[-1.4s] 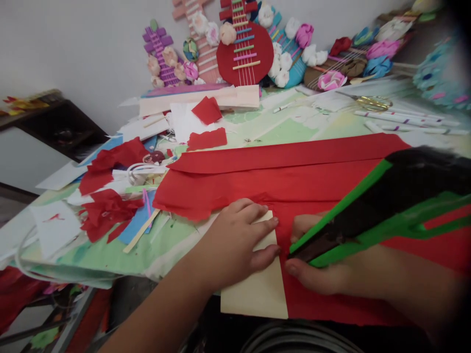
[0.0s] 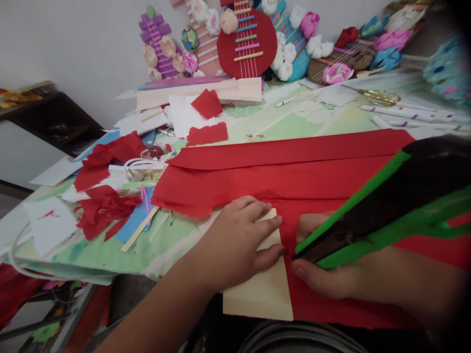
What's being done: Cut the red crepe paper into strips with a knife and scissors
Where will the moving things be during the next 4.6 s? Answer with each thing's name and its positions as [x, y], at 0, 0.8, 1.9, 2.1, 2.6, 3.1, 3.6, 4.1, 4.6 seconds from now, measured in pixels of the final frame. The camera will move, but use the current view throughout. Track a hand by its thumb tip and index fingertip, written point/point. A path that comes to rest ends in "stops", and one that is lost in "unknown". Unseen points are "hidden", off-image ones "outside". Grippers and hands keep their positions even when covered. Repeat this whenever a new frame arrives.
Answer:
green and black utility knife: [394, 204] [397, 202] [397, 221] [397, 224] outside [437, 194] [437, 185] [467, 245] [450, 273]
cream rectangular card: [258, 272] [258, 272] [258, 272] [258, 272] [258, 272] [258, 272] [208, 278] [199, 266] [199, 266]
left hand: [283, 246]/[284, 224] [283, 244]/[283, 221] [281, 243]/[284, 225] [282, 245]/[281, 231] [282, 246]/[284, 221] [265, 241]/[271, 222] [238, 240]/[234, 232] [291, 301]/[292, 285] [280, 300]/[290, 285]
right hand: [291, 258]/[323, 274] [290, 255]/[314, 269] unknown

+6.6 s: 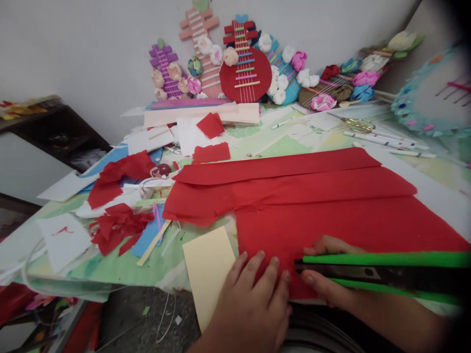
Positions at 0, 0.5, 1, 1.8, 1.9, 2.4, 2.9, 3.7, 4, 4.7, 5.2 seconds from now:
green and black utility knife: [390, 274] [390, 272] [388, 269] [383, 264] [383, 259] [389, 261] [393, 265] [386, 270] [388, 264] [387, 266] [386, 269]
right hand: [305, 266]/[316, 270] [299, 258]/[313, 268] [299, 262]/[313, 269] [294, 261]/[312, 271] [293, 260]/[310, 270] [300, 261]/[309, 265] [297, 260]/[308, 265] [295, 265]/[314, 275] [299, 260]/[314, 270] stops

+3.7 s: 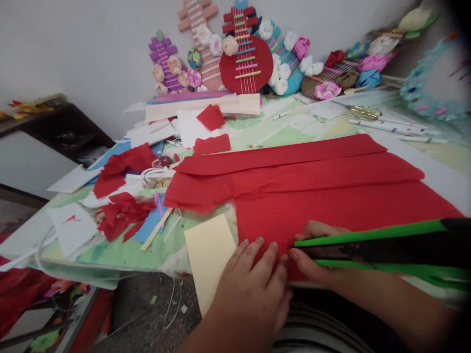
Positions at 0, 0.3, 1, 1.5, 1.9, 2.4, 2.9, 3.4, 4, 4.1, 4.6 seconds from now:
green and black utility knife: [386, 250] [388, 243] [387, 245] [385, 248] [384, 243] [380, 241] [382, 251] [382, 245] [382, 245] [381, 246] [378, 254]

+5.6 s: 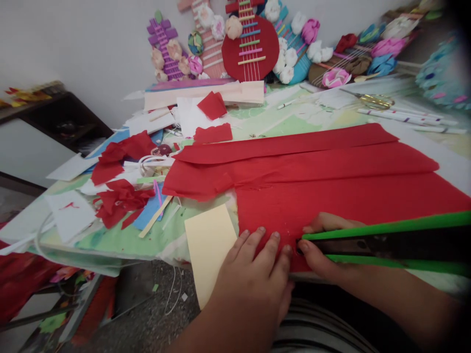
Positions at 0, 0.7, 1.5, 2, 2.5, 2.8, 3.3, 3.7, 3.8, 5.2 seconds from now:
green and black utility knife: [392, 242] [354, 232] [328, 225] [422, 215] [419, 222] [416, 226] [426, 247] [436, 258] [437, 259] [413, 257]
left hand: [292, 275]/[289, 250] [291, 271]/[289, 242] [288, 262]/[284, 236] [295, 262]/[292, 249] [297, 271]/[297, 258] [300, 269]/[298, 252] [299, 263]/[296, 250] [304, 273]/[302, 260] [304, 273]/[302, 260] [299, 274]/[296, 255]

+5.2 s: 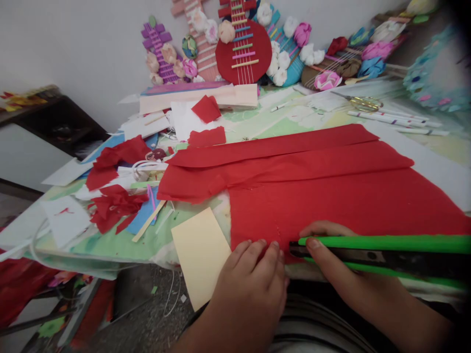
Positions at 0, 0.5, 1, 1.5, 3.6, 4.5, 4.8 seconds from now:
green and black utility knife: [386, 257] [382, 263] [386, 273] [386, 258] [359, 184] [247, 185] [277, 123]
left hand: [285, 274]/[284, 256] [287, 277]/[285, 258] [288, 280]/[285, 258] [272, 263]/[276, 246] [289, 253]/[269, 214] [276, 239]/[272, 219] [275, 243]/[271, 227]
right hand: [307, 238]/[299, 242] [302, 237]/[294, 236] [306, 242]/[297, 241] [309, 233]/[303, 225] [288, 157]/[273, 145] [242, 174]/[227, 165] [248, 120]/[238, 122]

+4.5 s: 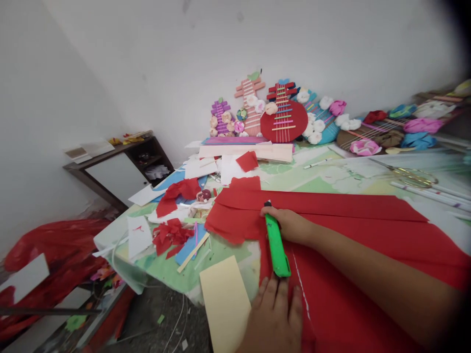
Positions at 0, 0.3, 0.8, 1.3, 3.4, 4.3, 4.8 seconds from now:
green and black utility knife: [276, 242] [309, 199] [438, 233] outside hidden [326, 311] hidden
small red crepe paper rectangle: [282, 292] [282, 292] [282, 295] [290, 272] [283, 235] [276, 221] [273, 221]
left hand: [302, 317]/[300, 290] [301, 321]/[297, 300] [284, 342]/[281, 317] [271, 253]/[270, 263] [272, 216]/[266, 221] [269, 197]/[266, 197] [266, 200]/[263, 194]
right hand: [272, 230]/[260, 219] [284, 194]/[276, 190] [355, 224]/[334, 217] [399, 257]/[369, 251] unknown

